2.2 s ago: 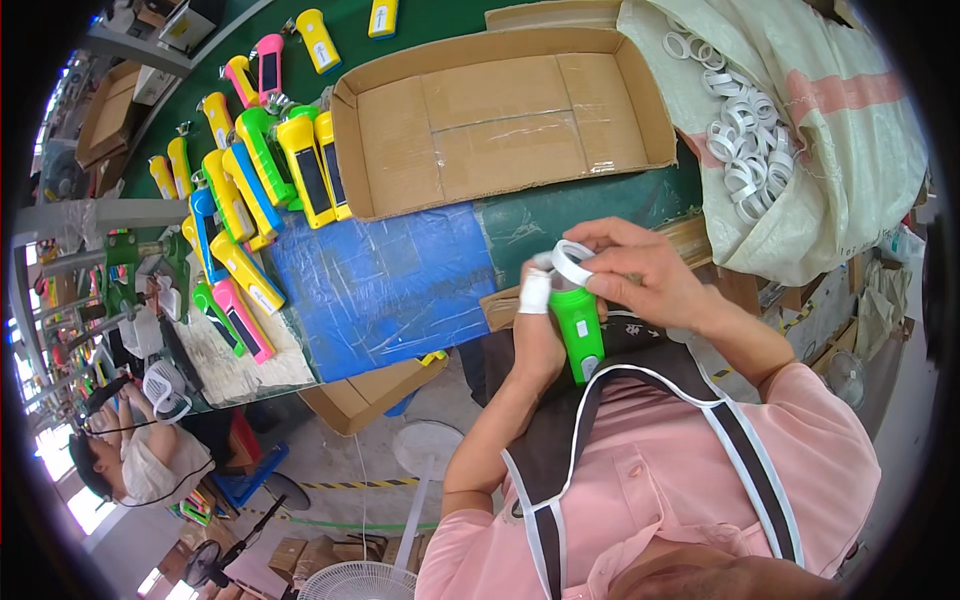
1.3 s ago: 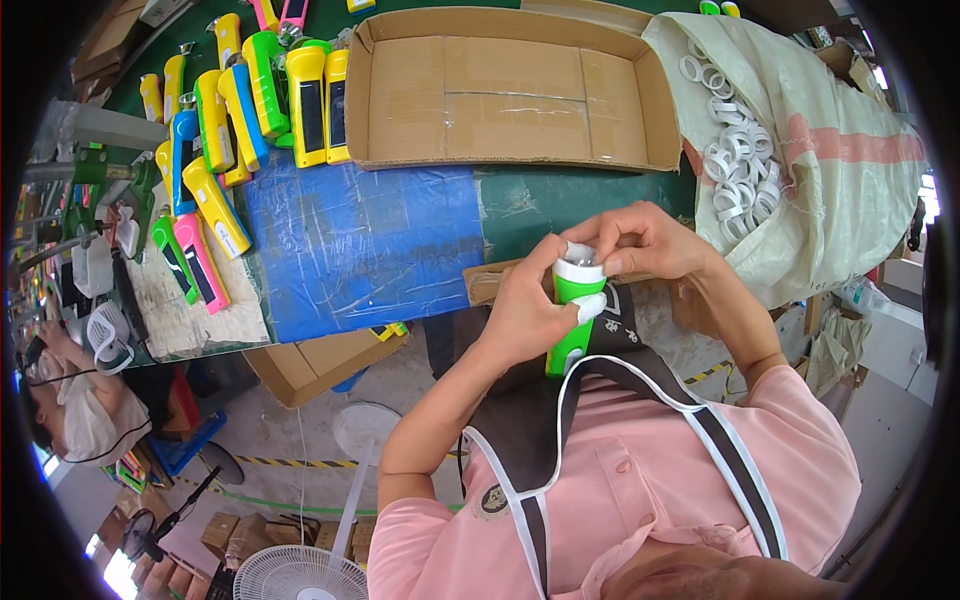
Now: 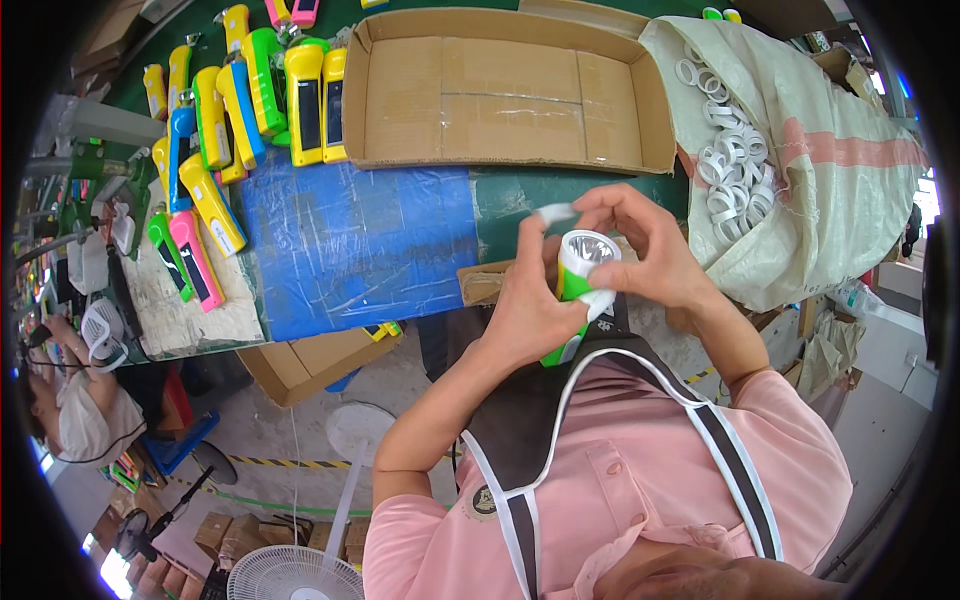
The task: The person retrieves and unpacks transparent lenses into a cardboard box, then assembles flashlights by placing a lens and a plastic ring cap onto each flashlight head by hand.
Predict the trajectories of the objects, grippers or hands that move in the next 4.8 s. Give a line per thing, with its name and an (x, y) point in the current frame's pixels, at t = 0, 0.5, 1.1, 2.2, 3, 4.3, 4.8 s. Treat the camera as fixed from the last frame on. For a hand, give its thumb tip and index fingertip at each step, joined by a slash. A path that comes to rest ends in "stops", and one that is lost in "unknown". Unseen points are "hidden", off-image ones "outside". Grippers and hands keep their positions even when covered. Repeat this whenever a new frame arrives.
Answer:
green and yellow flashlight: (573, 304) (541, 248) (563, 164) (711, 8) stops
white plastic ring cap: (590, 250) (567, 235) (605, 95) hidden hidden hidden hidden
stack of transparent lenses: hidden hidden hidden hidden hidden (537, 80) (511, 79)
clear plastic wrapper: hidden hidden hidden hidden hidden (514, 87) (479, 68)
left hand: (605, 287)/(581, 240) (574, 218)/(545, 196) (588, 205)/(565, 170) (414, 223)/(403, 197) (364, 273)/(359, 257) (383, 115)/(380, 93) (336, 63)/(341, 64)
right hand: (589, 281)/(579, 214) (553, 268)/(578, 193) (632, 91)/(578, 75) unknown

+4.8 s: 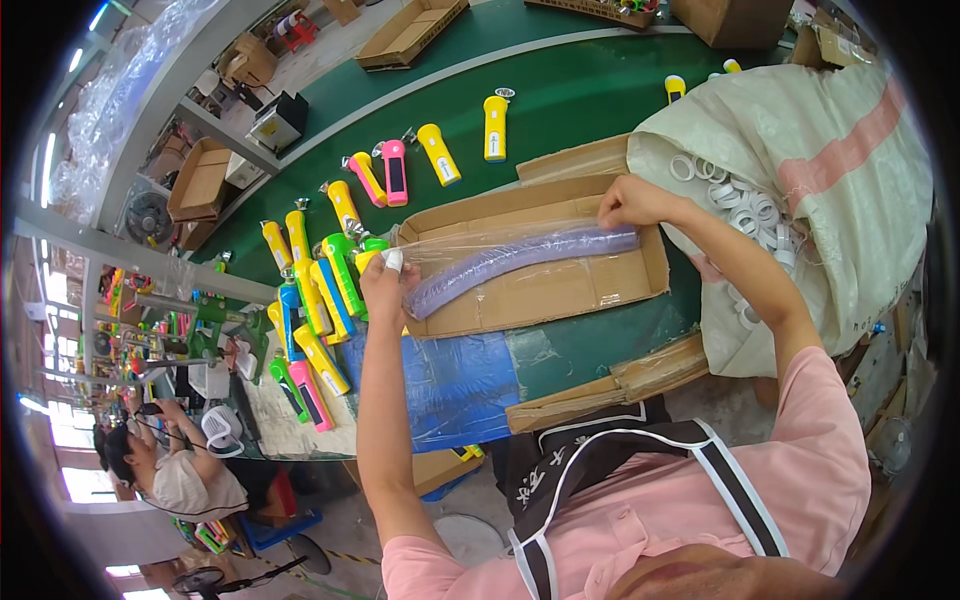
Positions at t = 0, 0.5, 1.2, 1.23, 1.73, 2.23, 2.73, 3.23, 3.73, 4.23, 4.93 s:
clear plastic wrapper: (502, 240) (498, 166) (480, 150) (481, 148) (479, 140) (510, 104) (290, 130) (112, 137) hidden hidden hidden
left hand: (396, 253)/(401, 252) (376, 193)/(381, 191) (434, 151)/(432, 141) (427, 157)/(422, 146) (429, 200)/(426, 183) (457, 237)/(448, 215) (283, 197)/(282, 157) (94, 128)/(79, 129) (75, 165)/(68, 148) (452, 315)/(453, 276) (438, 324)/(434, 312)
right hand: (610, 228)/(601, 217) (615, 150)/(617, 152) (482, 179)/(493, 181) (484, 172)/(494, 176) (489, 140)/(497, 151) (542, 100)/(512, 92) (321, 281)/(285, 176) (552, 230)/(543, 219) (555, 318)/(535, 292) (551, 262)/(537, 248) (648, 287)/(646, 275)

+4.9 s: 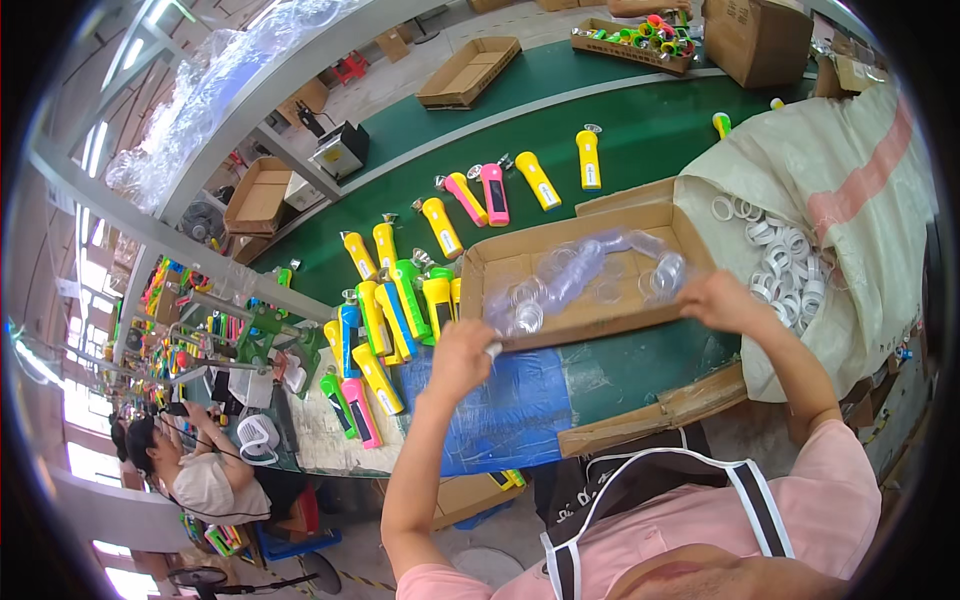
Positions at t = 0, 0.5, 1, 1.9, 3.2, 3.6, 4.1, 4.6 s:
yellow flashlight: (588, 159) (588, 159) (560, 149) (374, 333) hidden hidden hidden hidden
yellow flashlight: (537, 180) (537, 180) (537, 180) (356, 346) hidden hidden hidden hidden
pink solar flashlight: (494, 195) (494, 195) (494, 195) (375, 380) hidden hidden hidden hidden
pink and yellow flashlight: (466, 199) (466, 199) (466, 199) (356, 396) hidden hidden hidden hidden
yellow flashlight: (441, 226) (441, 226) (449, 233) (368, 378) hidden hidden hidden hidden
green solar flashlight: (339, 405) (339, 405) (339, 405) (339, 405) (339, 405) (339, 405) (322, 457) (405, 480)
pink solar flashlight: (360, 411) (360, 411) (360, 411) (360, 411) (360, 411) (360, 411) (348, 475) (424, 483)
yellow and blue flashlight: (377, 378) (377, 378) (377, 378) (377, 378) (377, 378) (377, 378) (395, 420) (450, 486)
left hand: (495, 350)/(492, 338) (512, 349)/(511, 333) (457, 217)/(428, 227) (326, 346)/(338, 329) (425, 474)/(411, 479) (368, 416)/(328, 422) (360, 469)/(334, 467) (434, 477)/(409, 477)
right hand: (688, 317)/(687, 306) (653, 248)/(639, 222) (534, 187)/(564, 141) (340, 355)/(341, 321) (466, 470)/(452, 462) (402, 387)/(404, 366) (409, 458)/(409, 440) (465, 505)/(477, 494)

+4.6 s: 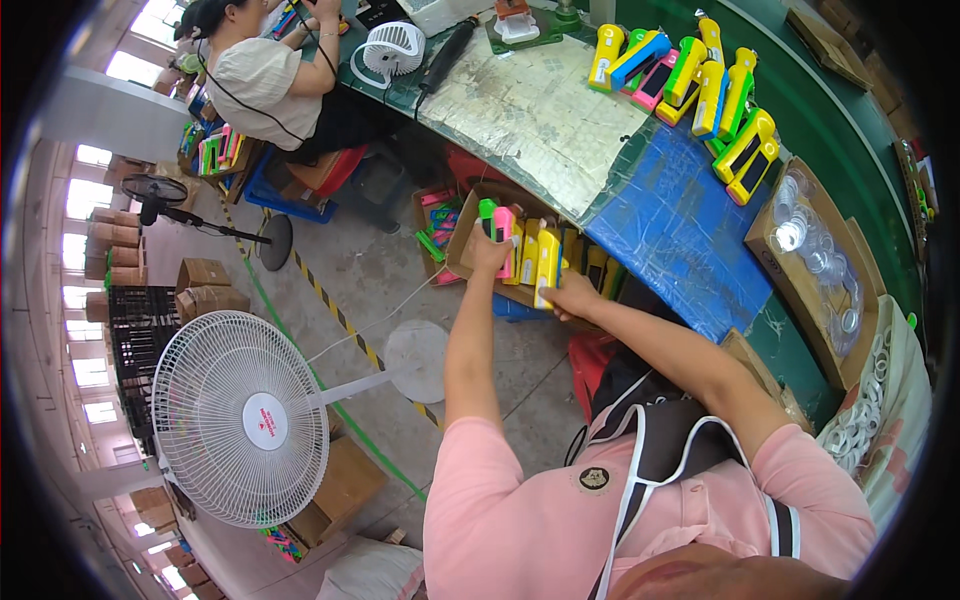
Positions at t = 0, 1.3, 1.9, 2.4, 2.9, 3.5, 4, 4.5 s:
yellow solar flashlight: (742, 145) (707, 190) (493, 227) (468, 230) hidden hidden hidden hidden
yellow and pink solar flashlight: (754, 169) (715, 217) (514, 232) (485, 241) hidden hidden hidden hidden
yellow and green flashlight: (744, 67) (744, 67) (744, 67) (744, 67) (761, 90) (809, 152) (827, 353) (815, 320)
left hand: (515, 242)/(486, 221) (525, 251)/(513, 231) (503, 253)/(491, 214) (473, 255)/(450, 231) (472, 237)/(447, 212) (731, 171)/(710, 129) (800, 369)/(815, 332) (798, 339)/(797, 304)
right hand: (539, 298)/(553, 298) (704, 236)/(677, 212) (630, 334)/(596, 324) (758, 304)/(750, 288) (745, 94)/(756, 95) (785, 188)/(792, 157) (840, 313)/(839, 299) (812, 352)/(818, 327)

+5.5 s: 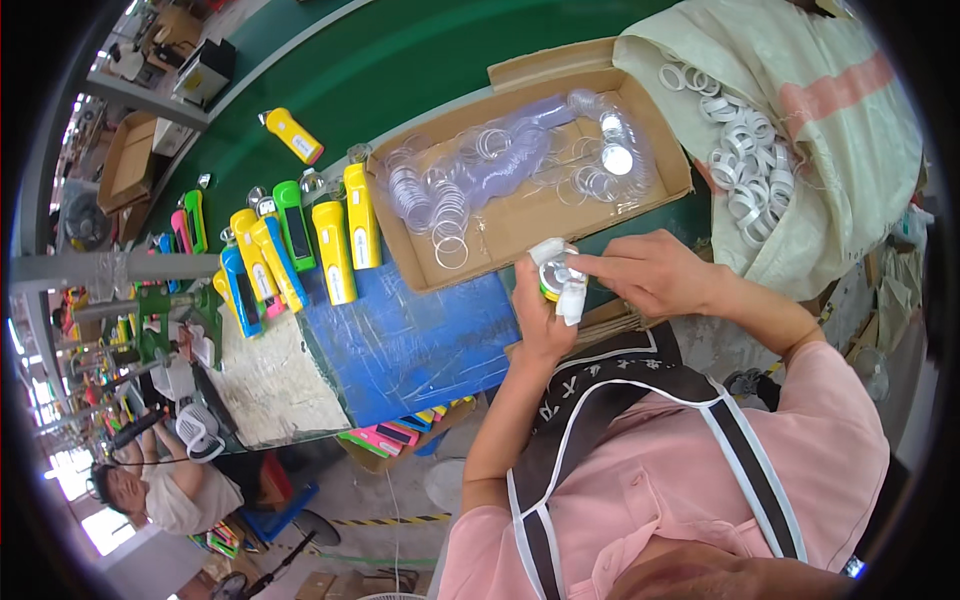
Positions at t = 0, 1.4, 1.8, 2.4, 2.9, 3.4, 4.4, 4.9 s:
yellow and green flashlight: (558, 282) (598, 341) (591, 350) (599, 356) (595, 368) (607, 362) (607, 369) (610, 373)
transparent round lens: (559, 274) (582, 297) hidden hidden hidden hidden hidden hidden
white plastic ring cap: hidden (726, 123) (587, 301) (582, 323) (585, 338) (601, 326) stops
left hand: (580, 277)/(556, 248) (564, 300)/(583, 295) (557, 305)/(575, 304) (606, 345)/(585, 312) (604, 355)/(584, 326) (620, 350)/(599, 319) stops
right hand: (612, 283)/(574, 256) (714, 136)/(702, 127) (601, 324)/(586, 307) (596, 332)/(600, 320) (598, 338)/(603, 335) (616, 326)/(623, 320) (612, 324)/(622, 311) (601, 339)/(600, 313)

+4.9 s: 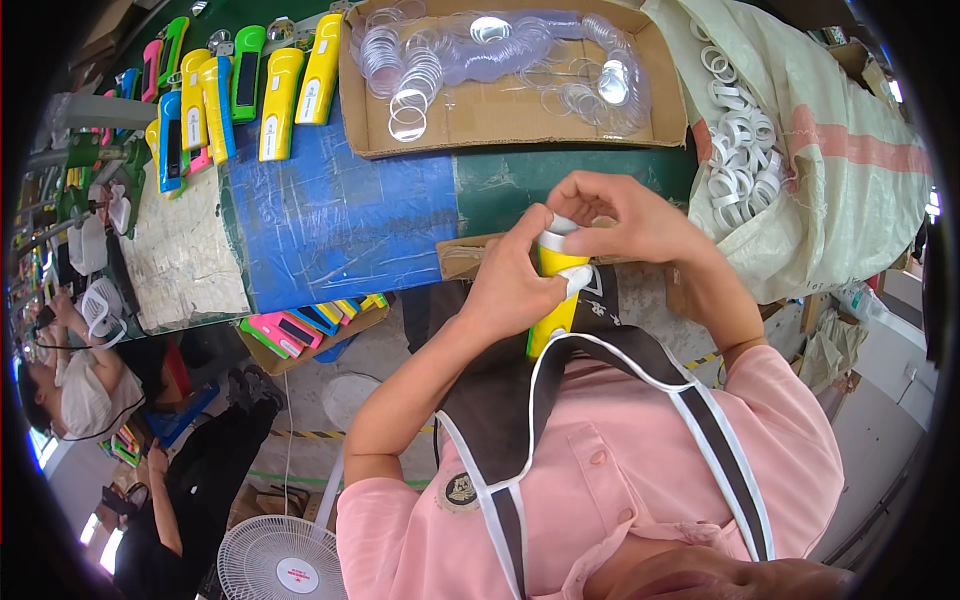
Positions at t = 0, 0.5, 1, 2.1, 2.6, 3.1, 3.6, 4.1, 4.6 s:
yellow and green flashlight: (558, 292) (556, 237) (556, 166) (522, 225) (520, 226) (296, 199) (349, 230) (453, 200) (454, 201)
transparent round lens: hidden (558, 224) (557, 158) hidden hidden hidden hidden hidden hidden
white plastic ring cap: (562, 238) (567, 226) (564, 155) (536, 167) (532, 169) (232, 161) (299, 194) (425, 157) (429, 157)
left hand: (577, 270)/(560, 236) (587, 255)/(563, 186) (581, 157)/(561, 127) (540, 253)/(536, 238) (537, 256)/(533, 241) (348, 232)/(365, 208) (411, 242)/(410, 217) (481, 227)/(474, 214) (484, 229)/(477, 211)
right hand: (561, 246)/(563, 221) (562, 271)/(553, 167) (550, 196)/(574, 104) (510, 168)/(487, 152) (511, 174)/(491, 155) (335, 227)/(305, 178) (372, 283)/(356, 248) (448, 222)/(446, 205) (449, 223)/(448, 206)

